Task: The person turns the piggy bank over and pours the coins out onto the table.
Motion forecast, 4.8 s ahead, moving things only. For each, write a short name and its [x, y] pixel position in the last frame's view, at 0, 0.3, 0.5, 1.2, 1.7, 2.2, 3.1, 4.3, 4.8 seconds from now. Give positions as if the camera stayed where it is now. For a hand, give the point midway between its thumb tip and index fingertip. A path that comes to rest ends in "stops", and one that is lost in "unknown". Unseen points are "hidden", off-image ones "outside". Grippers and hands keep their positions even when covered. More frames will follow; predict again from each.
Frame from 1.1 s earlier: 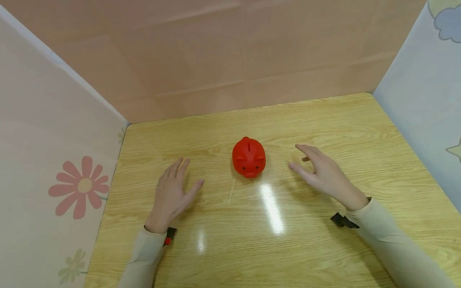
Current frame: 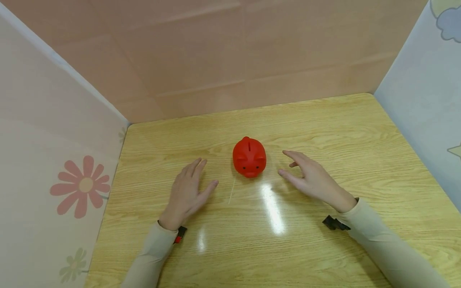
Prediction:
left hand: [214, 172] [219, 172] [223, 171] [239, 161] [248, 158] [245, 156] [245, 156] [246, 160] [240, 156]
right hand: [286, 162] [282, 163] [280, 164] [267, 162] [265, 162] [264, 166] [258, 164] [259, 159] [266, 152]

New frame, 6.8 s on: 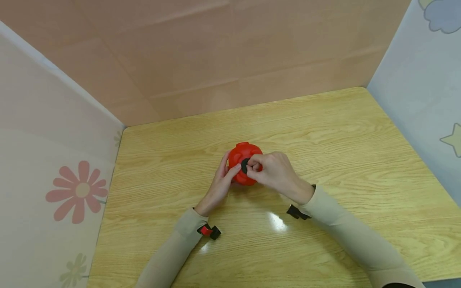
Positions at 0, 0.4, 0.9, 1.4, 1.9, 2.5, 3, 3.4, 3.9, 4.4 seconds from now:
black round plug: [247, 166] [245, 167] [244, 168] [243, 168] [255, 160] [295, 149] [318, 149] [320, 150] stops
left hand: [239, 157] [238, 158] [236, 158] [235, 158] stops
right hand: [253, 170] [254, 171] [251, 170] [250, 171] [262, 163] [302, 150] [327, 148] [329, 149] [321, 146] [289, 153]

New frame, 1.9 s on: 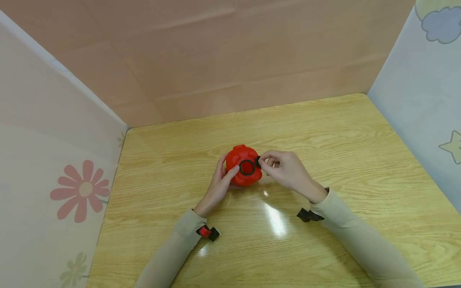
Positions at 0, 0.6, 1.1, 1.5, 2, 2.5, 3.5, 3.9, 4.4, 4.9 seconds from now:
red piggy bank: [243, 166] [242, 166] [240, 166] [241, 166] [239, 165] [241, 163] [246, 166] [247, 161] [249, 155] [241, 167]
black round plug: [258, 162] [297, 152] [320, 152] stops
right hand: [264, 165] [304, 153] [328, 152] [330, 153] [322, 150] [291, 156] [257, 161] [258, 159] [261, 154] [253, 167]

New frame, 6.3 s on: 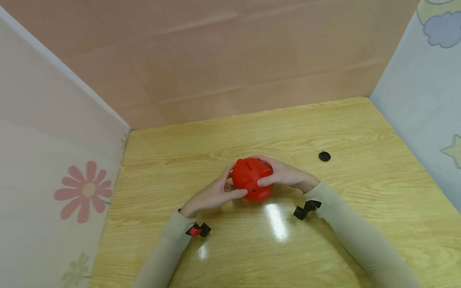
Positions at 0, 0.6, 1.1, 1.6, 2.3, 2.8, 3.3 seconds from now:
red piggy bank: [252, 178] [251, 162] [251, 160] [261, 147] [253, 157] [257, 157] hidden
left hand: [246, 174] [242, 166] [239, 161] [235, 156] stops
right hand: [253, 169] [254, 155] [253, 152] [264, 141] [256, 150] [262, 146] unknown

